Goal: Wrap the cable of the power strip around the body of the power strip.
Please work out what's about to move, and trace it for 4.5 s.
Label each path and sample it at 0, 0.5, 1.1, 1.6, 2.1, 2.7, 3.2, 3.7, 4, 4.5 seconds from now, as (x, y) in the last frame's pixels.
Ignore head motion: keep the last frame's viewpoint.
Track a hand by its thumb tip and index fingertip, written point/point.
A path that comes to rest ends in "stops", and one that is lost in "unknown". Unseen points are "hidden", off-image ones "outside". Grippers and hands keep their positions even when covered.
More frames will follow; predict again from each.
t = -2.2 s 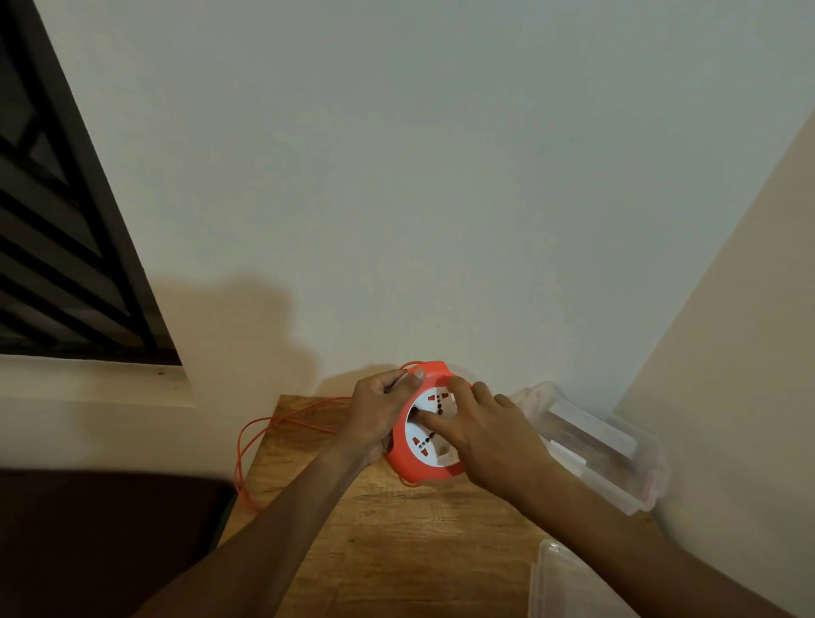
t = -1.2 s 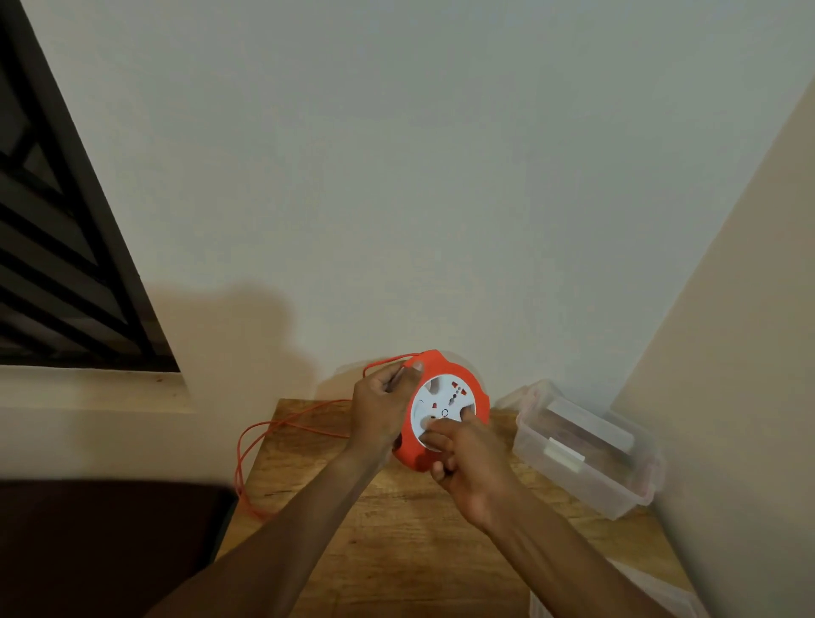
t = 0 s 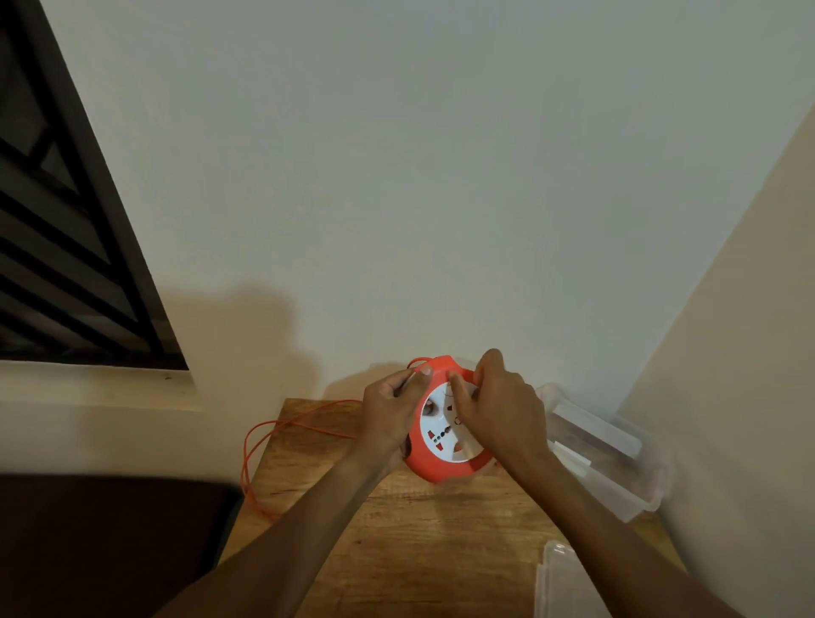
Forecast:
orange and white round power strip: (450, 419) (453, 412) (451, 414) (457, 411) (455, 420) (451, 417) (449, 429) (458, 418) (448, 424) (442, 435)
right hand: (449, 374)/(477, 380) (451, 433)/(468, 400) (449, 443)/(440, 391) (436, 418)/(460, 388) (471, 461)/(434, 412) (467, 466)/(440, 412) (438, 453)/(468, 394) (448, 462)/(415, 425) (465, 474)/(430, 428) (465, 478)/(423, 429)

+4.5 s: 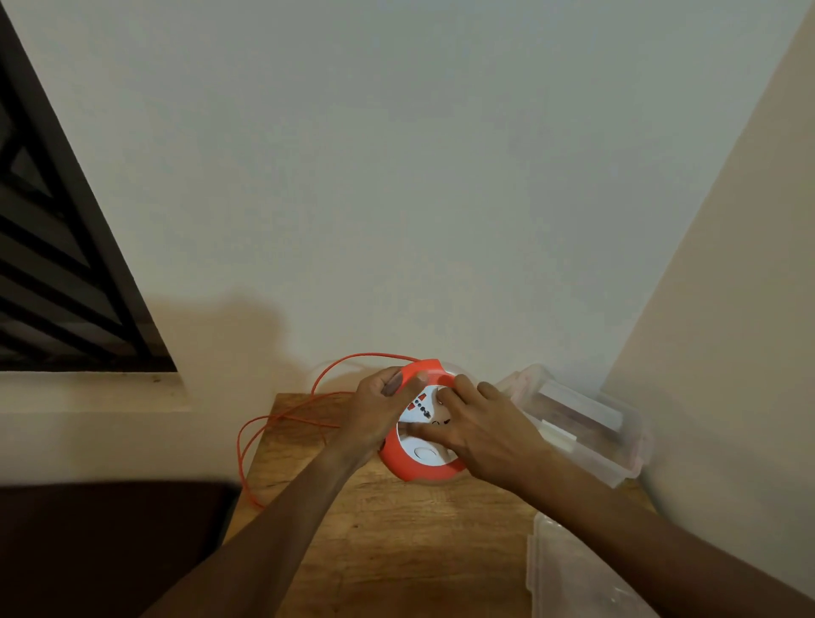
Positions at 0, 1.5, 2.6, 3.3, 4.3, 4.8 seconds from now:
orange and white round power strip: (430, 423) (411, 436) (411, 423) (410, 447) (416, 429) (410, 437)
left hand: (421, 370)/(425, 372) (391, 384)/(399, 387) (381, 376)/(394, 383) (379, 399)/(391, 417) (382, 386)/(391, 414) (374, 395)/(381, 423)
right hand: (455, 464)/(411, 419) (411, 464)/(389, 411) (414, 449)/(383, 400) (419, 476)/(416, 434) (394, 437)/(411, 390) (402, 450)/(409, 421)

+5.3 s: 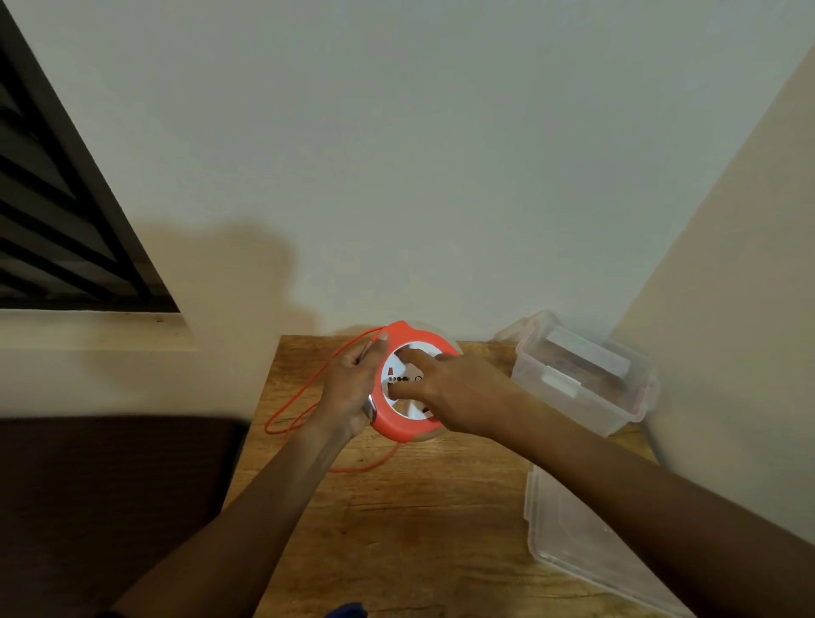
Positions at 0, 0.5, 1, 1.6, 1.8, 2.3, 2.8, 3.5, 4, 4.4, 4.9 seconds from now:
orange and white round power strip: (415, 381) (413, 392) (416, 367) (418, 371) (419, 370) (412, 370) (410, 357) (415, 356) (417, 369) (414, 362) (415, 359)
left hand: (388, 335)/(402, 342) (393, 345)/(402, 352) (388, 327)/(398, 335) (390, 326)/(402, 333) (390, 327)/(403, 329) (390, 329)/(389, 359) (380, 317)/(390, 327) (386, 314)/(395, 329) (388, 325)/(388, 351) (384, 321)/(394, 344) (388, 317)/(397, 324)
right hand: (431, 410)/(389, 384) (442, 416)/(393, 409) (405, 390)/(399, 337) (443, 400)/(401, 372) (430, 391)/(392, 358) (402, 361)/(417, 353) (422, 393)/(407, 369) (392, 372)/(402, 321) (411, 386)/(421, 353) (427, 385)/(384, 345) (405, 382)/(389, 332)

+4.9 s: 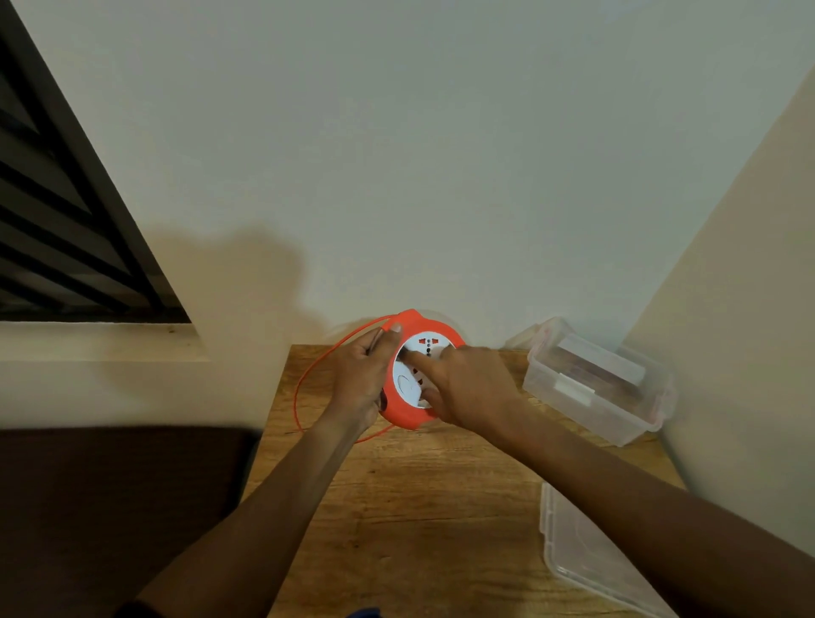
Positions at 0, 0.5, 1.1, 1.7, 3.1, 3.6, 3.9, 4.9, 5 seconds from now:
orange and white round power strip: (425, 370) (437, 372) (432, 375) (429, 362) (433, 354) (432, 345) (431, 348) (428, 364) (428, 370)
left hand: (398, 327)/(407, 334) (412, 327)/(401, 364) (400, 335)/(413, 342) (399, 320)/(409, 326) (401, 313)/(413, 318) (408, 306)/(415, 310) (409, 310)/(409, 310) (403, 320)/(407, 318) (405, 323)/(414, 324)
right hand: (415, 393)/(399, 342) (434, 384)/(441, 375) (434, 408)/(409, 385) (417, 382)/(406, 331) (431, 384)/(411, 326) (413, 337)/(437, 313) (435, 338)/(431, 352) (451, 397)/(411, 375) (454, 399)/(410, 378)

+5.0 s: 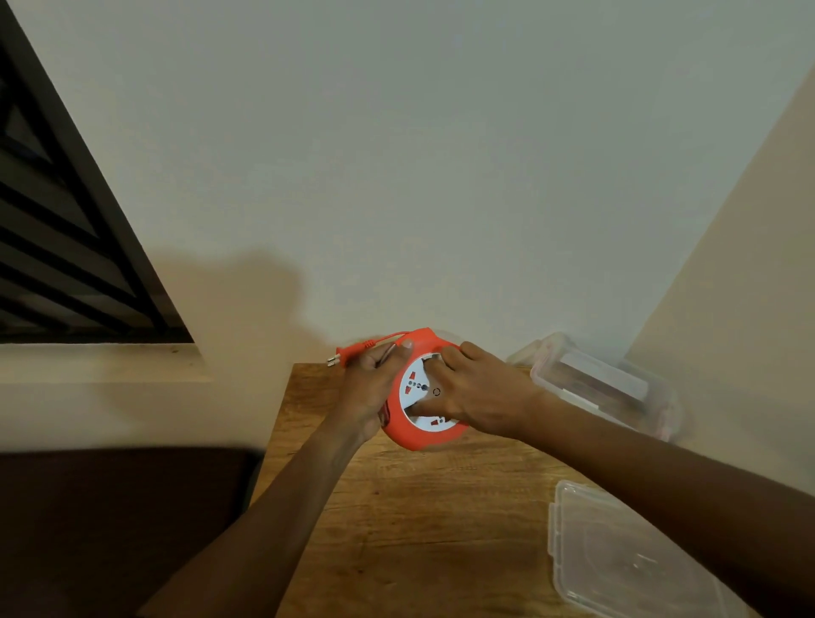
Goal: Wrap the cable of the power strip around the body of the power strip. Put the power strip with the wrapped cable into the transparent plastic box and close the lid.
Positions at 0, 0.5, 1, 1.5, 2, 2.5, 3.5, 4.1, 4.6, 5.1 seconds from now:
orange and white round power strip: (432, 390) (420, 382) (371, 404) (348, 441) (345, 432) stops
transparent plastic box: (605, 395) (605, 395) (605, 395) (605, 395) (605, 395) (605, 395) (601, 397) (499, 395) (465, 410) (463, 412)
transparent plastic lid: (642, 561) (642, 561) (642, 561) (642, 561) (642, 561) (642, 561) (624, 563) (529, 544) (472, 529) (476, 539)
left hand: (408, 343)/(417, 344) (391, 337)/(400, 337) (336, 370)/(347, 372) (319, 449)/(326, 438) (315, 439)/(317, 431) (447, 419)/(446, 392) (541, 380)/(529, 378) (434, 399)/(434, 399) (401, 433)/(403, 429) (402, 436)/(399, 431)
right hand: (458, 419)/(413, 398) (421, 411)/(398, 368) (400, 420)/(406, 403) (376, 445)/(379, 426) (364, 439)/(373, 432) (547, 494)/(561, 474) (706, 570)/(710, 569) (612, 515)/(598, 520) (544, 505)/(537, 505) (548, 503)/(545, 514)

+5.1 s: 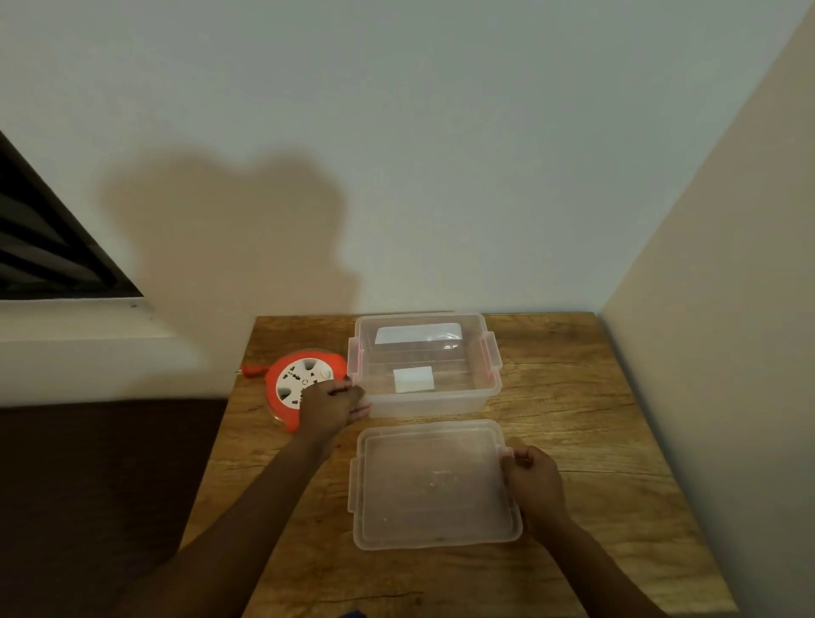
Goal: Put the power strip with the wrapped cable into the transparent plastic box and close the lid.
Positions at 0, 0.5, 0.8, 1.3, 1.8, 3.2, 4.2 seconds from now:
orange and white round power strip: (307, 386) (307, 386) (307, 386) (305, 386) (269, 373) (432, 364) (433, 365)
left hand: (359, 390)/(358, 385) (326, 378)/(330, 378) (272, 353)/(272, 350) (288, 376)/(270, 376) (244, 360)/(233, 359) (410, 365)/(402, 348) (411, 359)/(407, 343)
right hand: (506, 452)/(501, 462) (504, 458)/(505, 452) (388, 453)/(387, 439) (309, 409)/(327, 382) (280, 386)/(301, 363) (454, 363)/(470, 361) (455, 353)/(469, 338)

